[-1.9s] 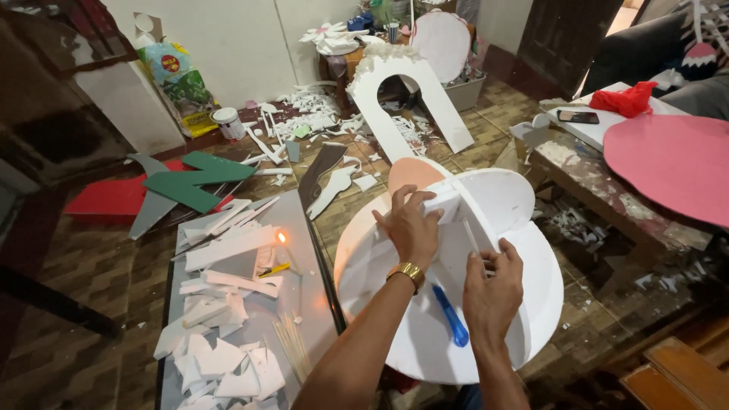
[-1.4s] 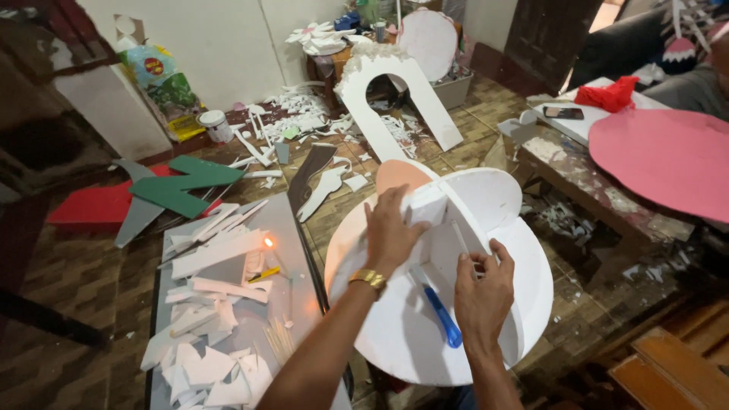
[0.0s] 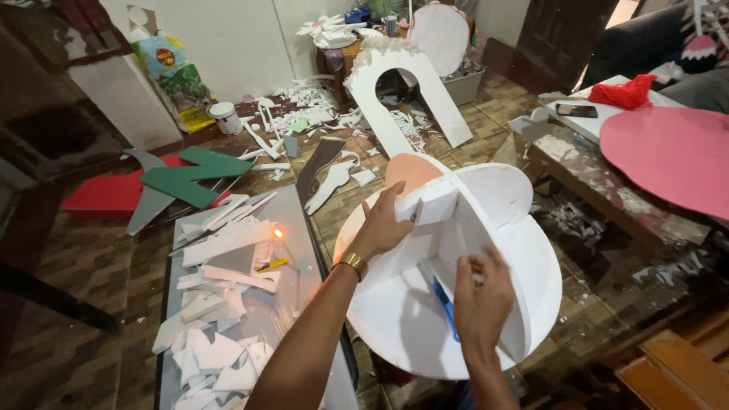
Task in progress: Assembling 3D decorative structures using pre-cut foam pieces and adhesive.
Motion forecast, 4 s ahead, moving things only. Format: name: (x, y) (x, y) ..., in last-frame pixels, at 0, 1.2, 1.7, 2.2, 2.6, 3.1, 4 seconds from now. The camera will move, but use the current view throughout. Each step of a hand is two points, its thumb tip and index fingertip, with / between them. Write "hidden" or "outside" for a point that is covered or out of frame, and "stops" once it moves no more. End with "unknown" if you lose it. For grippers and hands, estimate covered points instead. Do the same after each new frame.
thin translucent glue stick: (462, 241) (415, 268) (425, 279) (411, 290) (410, 327) stops
left hand: (408, 226)/(403, 184) (426, 216)/(407, 197) (416, 206)/(407, 199) (423, 221)/(401, 194) (342, 277)/(338, 283) (280, 355)/(272, 360) (351, 289)/(344, 288)
right hand: (462, 265)/(466, 263) (417, 250)/(407, 246) (420, 293)/(417, 295) (413, 306)/(418, 311) (417, 311)/(423, 305) (426, 308)/(429, 305) (429, 321)/(436, 316)

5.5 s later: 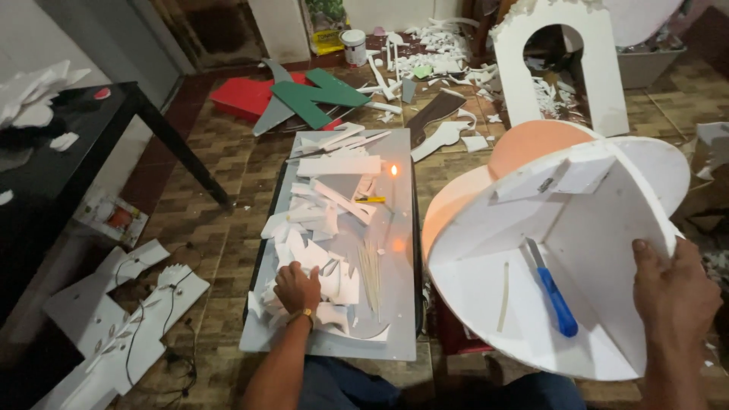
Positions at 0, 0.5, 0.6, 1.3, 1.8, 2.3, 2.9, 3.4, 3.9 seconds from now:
white interlocking foam disc structure: (558, 248) (563, 245) (559, 248) (566, 248) (566, 246) (569, 245) (567, 247) (583, 252) (600, 254)
gray triangular foam piece: hidden hidden hidden hidden hidden hidden (339, 210) (428, 215) (566, 188)
left hand: (317, 269)/(300, 267) (341, 238)/(338, 243) (351, 229)/(349, 242) (365, 210)/(355, 200) (355, 204)/(343, 185) (351, 218)/(349, 192) (343, 226)/(331, 191) (423, 232)/(417, 187) (551, 199)/(551, 173)
right hand: (646, 251)/(676, 245) (647, 251)/(676, 248) (646, 252)/(675, 252) (653, 263)/(686, 264) (647, 249)/(671, 247) (653, 257)/(675, 257) (644, 244)/(667, 239) (652, 242)/(676, 238) (656, 236)/(671, 236)

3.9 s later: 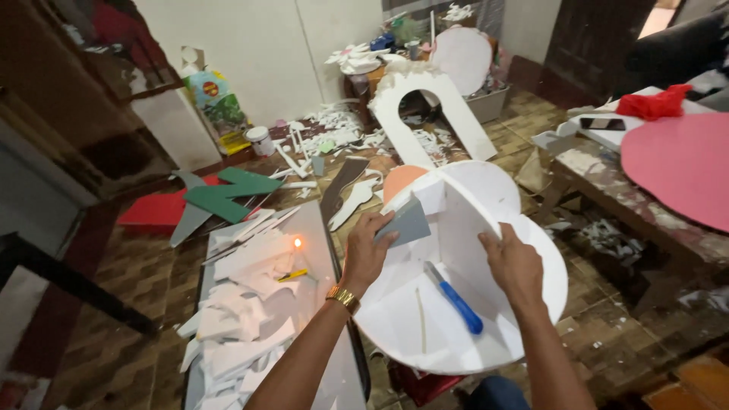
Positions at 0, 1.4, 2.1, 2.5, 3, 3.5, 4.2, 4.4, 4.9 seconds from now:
gray triangular foam piece: (407, 223) (430, 199) (432, 198) (434, 197) (435, 202) (424, 224) stops
left hand: (400, 235)/(394, 215) (426, 206)/(411, 187) (432, 212)/(403, 180) (433, 210)/(408, 182) (439, 218)/(410, 176) (372, 286)/(354, 243) (363, 282)/(358, 272) stops
right hand: (482, 238)/(496, 234) (481, 240)/(492, 236) (483, 243)/(493, 241) (483, 244)/(493, 244) (483, 247)/(494, 246) (486, 259)/(497, 256) (419, 281)/(424, 281) (417, 277)/(420, 279) (422, 275)/(415, 282)

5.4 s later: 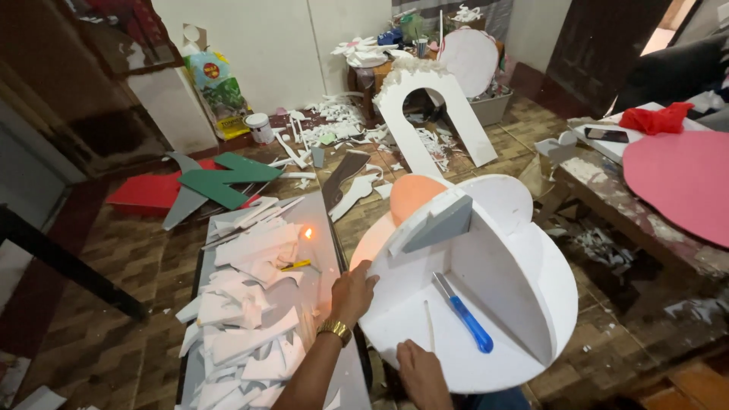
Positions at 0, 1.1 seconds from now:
thin translucent glue stick: (429, 326) (378, 376)
right hand: (403, 348)/(401, 367) (401, 387)/(408, 387)

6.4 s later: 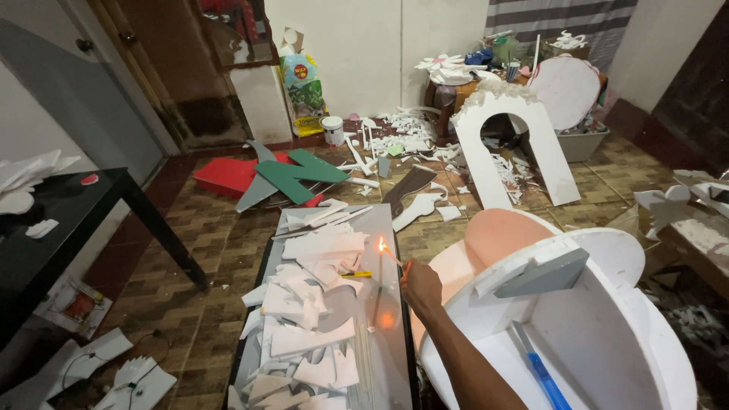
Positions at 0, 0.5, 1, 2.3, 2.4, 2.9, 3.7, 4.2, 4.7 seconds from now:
thin translucent glue stick: (393, 257) (392, 256) (394, 253) (603, 299) (601, 296) (593, 291) (592, 286) (582, 282) (600, 279)
gray triangular foam piece: (549, 274) (549, 274) (549, 274) (550, 258) (549, 258) (549, 260) (553, 263) stops
right hand: (404, 277)/(408, 274) (400, 273)/(406, 275) (401, 267)/(407, 270) (608, 320)/(602, 307) (607, 317)/(605, 303) (600, 307)/(593, 307) (593, 299)/(592, 297) (581, 301)/(583, 305) (575, 312)/(577, 328)

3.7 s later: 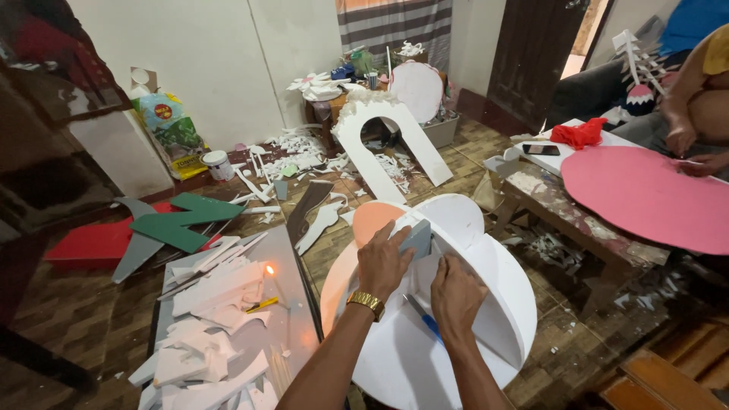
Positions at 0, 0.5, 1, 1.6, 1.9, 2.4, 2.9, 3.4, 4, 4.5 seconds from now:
thin translucent glue stick: (440, 251) (432, 250) (440, 243) (452, 235) (441, 263) (448, 253) (454, 243) (460, 233) (448, 227) (448, 228)
left hand: (412, 252)/(408, 229) (411, 253)/(407, 230) (411, 251)/(409, 230) (412, 250)/(406, 230) (411, 249)/(405, 228) (412, 249)/(407, 229) (410, 249)/(407, 229) (405, 250)/(399, 229) (415, 248)/(401, 219) (407, 239)/(383, 211)
right hand: (442, 261)/(444, 259) (433, 266)/(438, 268) (437, 276)/(443, 288) (462, 249)/(454, 240) (447, 271)/(444, 281) (441, 260)/(435, 281) (439, 261)/(439, 285) (460, 254)/(461, 248) (453, 243)/(452, 239) (450, 244)/(452, 239)

